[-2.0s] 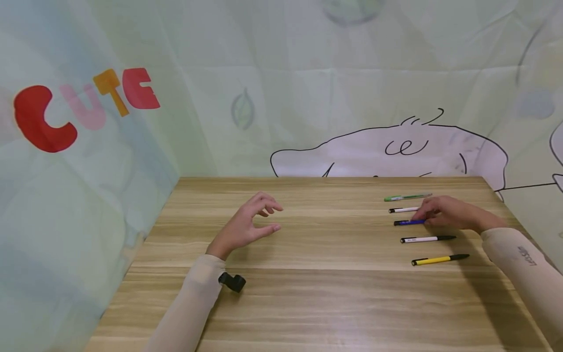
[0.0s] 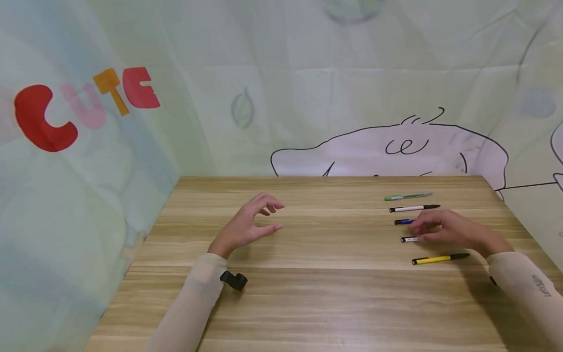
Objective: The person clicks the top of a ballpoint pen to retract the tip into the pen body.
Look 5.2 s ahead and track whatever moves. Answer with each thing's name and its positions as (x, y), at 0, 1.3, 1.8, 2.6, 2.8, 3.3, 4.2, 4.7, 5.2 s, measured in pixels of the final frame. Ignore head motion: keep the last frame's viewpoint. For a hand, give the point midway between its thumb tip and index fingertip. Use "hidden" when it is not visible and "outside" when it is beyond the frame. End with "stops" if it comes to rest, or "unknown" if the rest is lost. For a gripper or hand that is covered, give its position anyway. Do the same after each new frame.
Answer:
white ballpoint pen with black grip: (417, 240) (421, 239) (420, 239) (422, 232) (425, 229) (423, 224) (414, 212) (407, 207) (400, 202)
left hand: (273, 217) (273, 217) (273, 217) (274, 217) (274, 217) (276, 217) (282, 213) (289, 209) (296, 204)
right hand: (400, 235) (406, 238) (407, 238) (408, 233) (409, 230) (406, 222) (400, 210) (392, 206) (386, 202)

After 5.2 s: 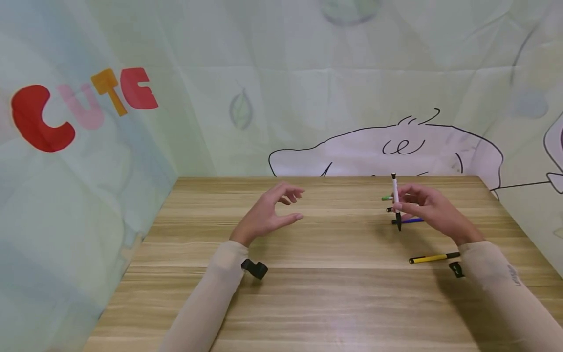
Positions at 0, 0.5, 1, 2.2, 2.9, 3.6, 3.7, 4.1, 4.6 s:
white ballpoint pen with black grip: (397, 201) (390, 200) (384, 198) (371, 197) (367, 197) (366, 194) stops
left hand: (293, 204) (301, 200) (314, 197) (336, 192) (345, 189) (352, 185) stops
right hand: (383, 201) (377, 200) (370, 199) (357, 197) (354, 197) (351, 195) stops

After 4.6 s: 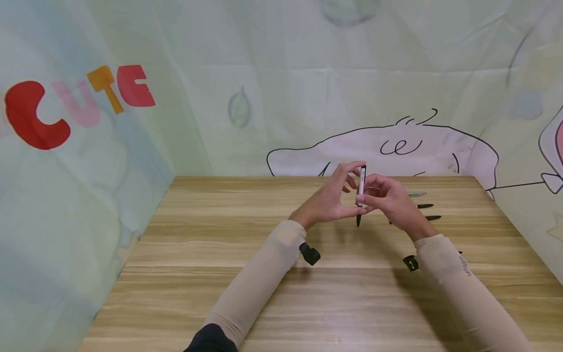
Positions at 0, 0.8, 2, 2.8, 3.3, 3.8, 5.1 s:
white ballpoint pen with black grip: (361, 195) (360, 194) (357, 194) (368, 199) (378, 202) (390, 206) (409, 218)
left hand: (354, 187) (353, 187) (350, 184) (328, 186) (311, 190) (295, 193) (267, 205)
right hand: (346, 194) (345, 194) (343, 195) (352, 198) (363, 202) (375, 205) (393, 217)

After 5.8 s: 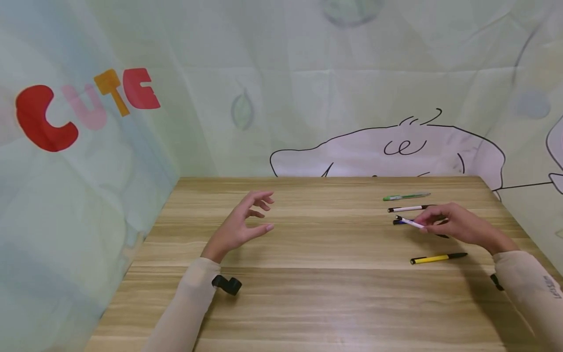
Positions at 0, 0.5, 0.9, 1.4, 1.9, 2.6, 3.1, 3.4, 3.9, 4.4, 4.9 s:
right hand: (405, 227) (409, 232) (411, 235) (410, 237) (411, 233) (412, 241) (413, 254) (414, 257) (417, 260) (418, 257) (418, 253)

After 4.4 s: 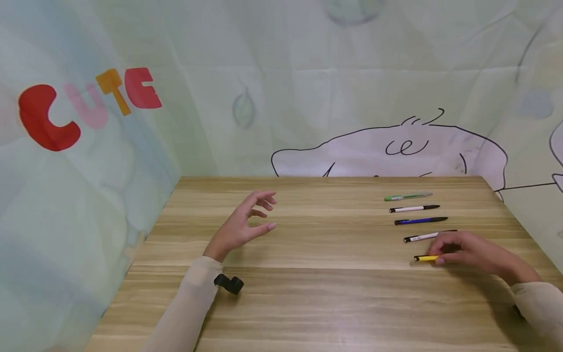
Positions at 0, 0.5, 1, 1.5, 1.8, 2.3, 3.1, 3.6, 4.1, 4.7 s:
yellow ballpoint pen with black grip: (435, 258) (437, 255) (433, 247) (430, 233) (425, 225) (414, 213) (395, 204) (384, 201) (376, 198) (364, 196)
left hand: (265, 209) (266, 209) (270, 208) (274, 206) (277, 206) (281, 205) (292, 202) (302, 200) (312, 197) (324, 192)
right hand: (420, 257) (420, 254) (417, 245) (412, 230) (407, 218) (399, 208) (380, 198) (371, 194) (362, 190) (350, 187)

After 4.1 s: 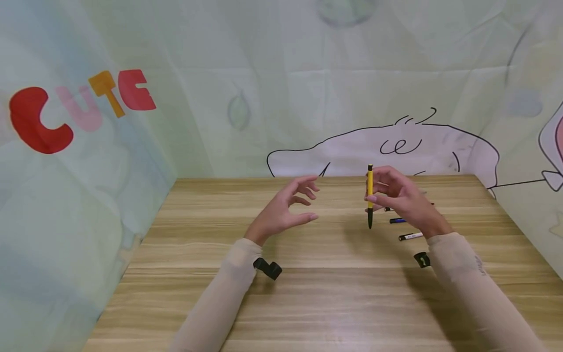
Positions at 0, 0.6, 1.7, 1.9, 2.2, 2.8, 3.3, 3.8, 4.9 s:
yellow ballpoint pen with black grip: (369, 196) (358, 194) (342, 192) stops
left hand: (307, 197) (319, 191) (329, 183) stops
right hand: (357, 189) (345, 187) (329, 183) stops

